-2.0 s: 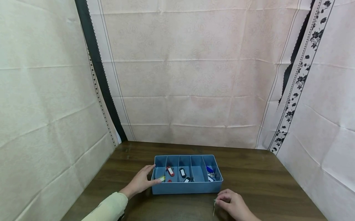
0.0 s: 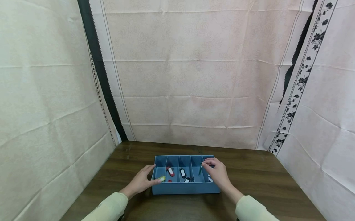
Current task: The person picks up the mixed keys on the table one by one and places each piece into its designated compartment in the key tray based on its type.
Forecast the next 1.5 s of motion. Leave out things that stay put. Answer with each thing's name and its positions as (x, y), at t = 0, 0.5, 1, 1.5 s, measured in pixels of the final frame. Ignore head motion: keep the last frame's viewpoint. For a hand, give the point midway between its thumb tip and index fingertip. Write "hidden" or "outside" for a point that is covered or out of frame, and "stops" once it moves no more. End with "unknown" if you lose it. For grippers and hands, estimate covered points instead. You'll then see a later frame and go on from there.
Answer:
green key tag: (200, 170) (201, 165) (199, 163) (197, 177)

